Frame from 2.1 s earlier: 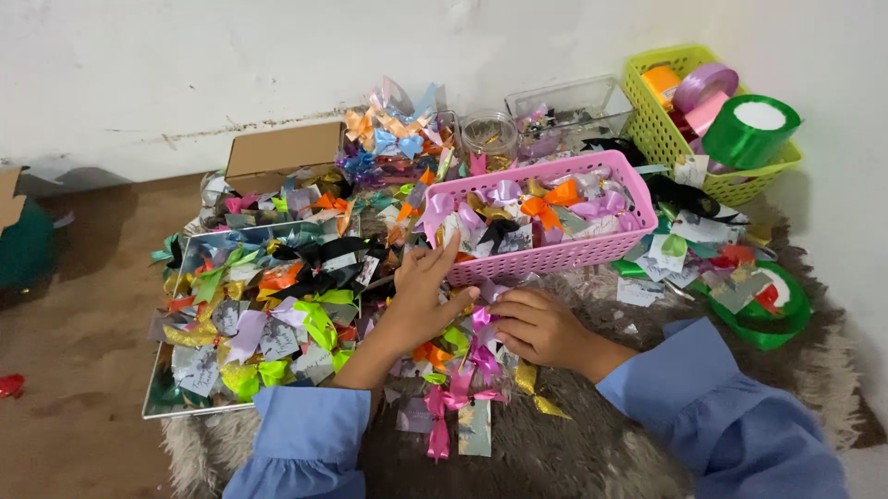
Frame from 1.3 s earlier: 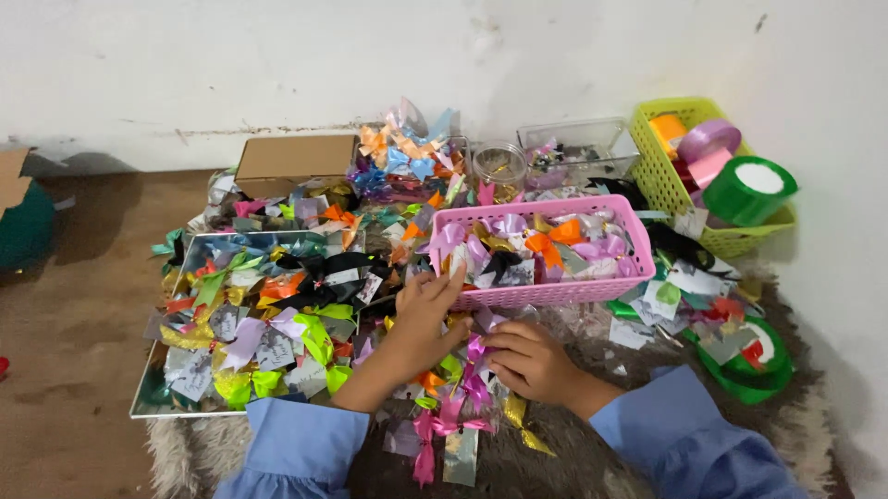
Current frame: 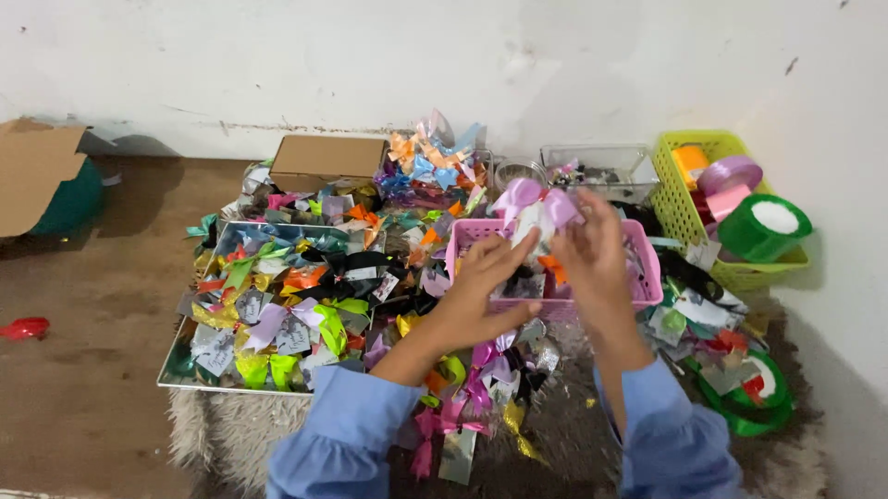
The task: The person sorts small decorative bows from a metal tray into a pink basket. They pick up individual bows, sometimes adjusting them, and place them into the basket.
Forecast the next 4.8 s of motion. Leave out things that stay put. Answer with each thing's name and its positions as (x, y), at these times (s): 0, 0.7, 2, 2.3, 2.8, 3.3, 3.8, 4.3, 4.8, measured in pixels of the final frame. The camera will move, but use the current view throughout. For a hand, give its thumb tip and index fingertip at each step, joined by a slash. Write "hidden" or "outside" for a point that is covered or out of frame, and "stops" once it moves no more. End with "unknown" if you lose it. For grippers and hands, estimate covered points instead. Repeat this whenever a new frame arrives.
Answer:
lilac bow with tag: (537, 212) (508, 231) (488, 244) stops
black bow with narrow tag: (361, 270) (361, 270) (368, 253) (429, 232) (517, 221) (507, 242) (521, 238) (522, 249) (532, 260)
left hand: (536, 312)/(531, 237) (505, 237)/(500, 216) (356, 248)/(360, 238) (409, 225)/(410, 209) (505, 244)/(494, 209) (498, 255)/(500, 223) (493, 249)/(491, 216) (372, 247)/(366, 235) (386, 270)/(381, 255)
right hand: (552, 237)/(581, 200) (520, 239)/(524, 205) (508, 257)/(507, 242) (492, 259)/(493, 227) (514, 235)/(533, 221) (520, 243)/(528, 228) (539, 243)/(548, 214) (523, 260)/(517, 263) (527, 255)/(524, 253)

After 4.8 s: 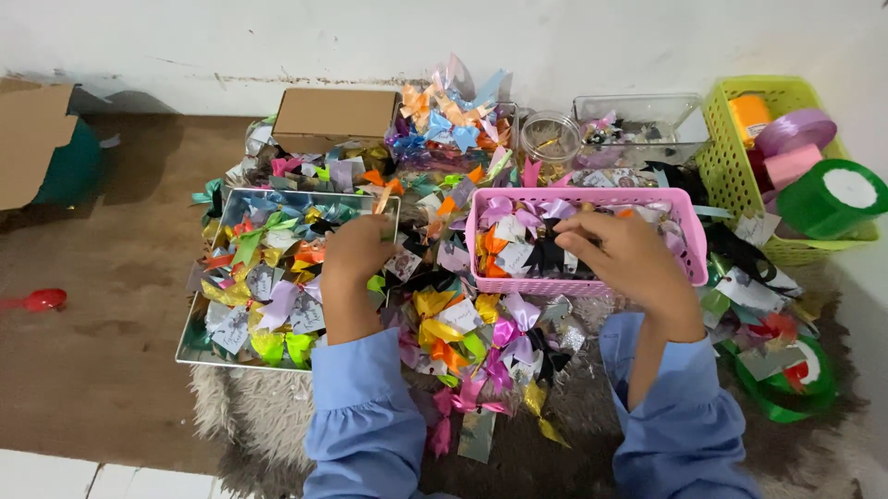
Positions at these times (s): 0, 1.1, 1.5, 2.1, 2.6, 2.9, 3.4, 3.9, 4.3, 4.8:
lime green bow: hidden (566, 208) (746, 192) (759, 231) (759, 231) (759, 231) (759, 231) (759, 231) (759, 231) hidden
peach bow with tag: (383, 202) (517, 183) (526, 178) (569, 221) (737, 224) (742, 228) (750, 236) (762, 246) stops
black bow with wide tag: hidden hidden hidden hidden hidden (362, 228) (353, 226) (530, 172) (556, 214) (562, 228)
left hand: (402, 246)/(396, 228) (492, 204)/(485, 194) (500, 204)/(500, 200) (546, 239)/(541, 238) (426, 196)/(423, 182) (332, 210)/(333, 192) (363, 236)/(362, 205) (499, 210)/(500, 178) (534, 231)/(510, 185) (537, 239)/(528, 210)
right hand: (561, 240)/(557, 235) (565, 218)/(567, 214) (761, 206)/(764, 194) (584, 242)/(591, 216) (752, 238)/(770, 233) (736, 214)/(746, 235) (733, 199)/(735, 200) (564, 228)/(563, 197) (572, 223)/(560, 214) (565, 226)/(572, 193)

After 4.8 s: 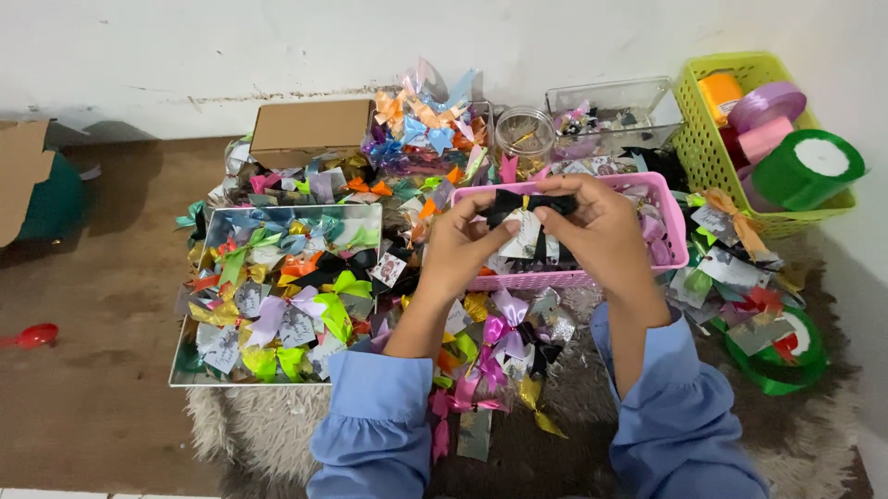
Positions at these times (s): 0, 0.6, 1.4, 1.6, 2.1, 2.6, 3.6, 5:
black bow with wide tag: (526, 219) (550, 209) (576, 229) (596, 229) stops
black bow with white tag: (344, 263) (344, 263) (344, 263) (341, 261) (369, 203) (493, 212) (554, 193) hidden
pink bow with tag: hidden hidden hidden hidden hidden (503, 247) (493, 241) (509, 205)
left hand: (513, 232)/(502, 204) (517, 225)/(501, 183) (330, 231)/(319, 220) (342, 266)/(331, 242) (358, 213)/(357, 197) (485, 235)/(478, 194) (475, 227)/(478, 207) (482, 216)/(475, 179)
right hand: (536, 217)/(541, 184) (560, 207)/(561, 187) (570, 226)/(567, 223) (591, 202)/(585, 205) (551, 218)/(547, 208) (518, 222)/(522, 206) (565, 187)/(574, 189) (700, 191)/(723, 166)

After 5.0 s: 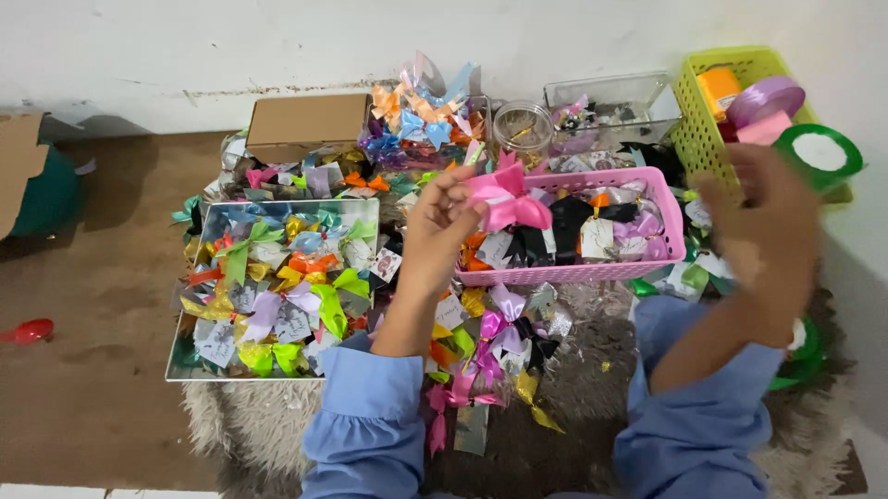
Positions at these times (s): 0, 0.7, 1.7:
pink bow with tag: (508, 198) (528, 204) (519, 213)
left hand: (480, 210)/(473, 172) (505, 221)/(503, 196) (503, 225)/(502, 195)
right hand: (699, 183)/(722, 158) (542, 210)/(551, 186) (524, 215)/(529, 188)

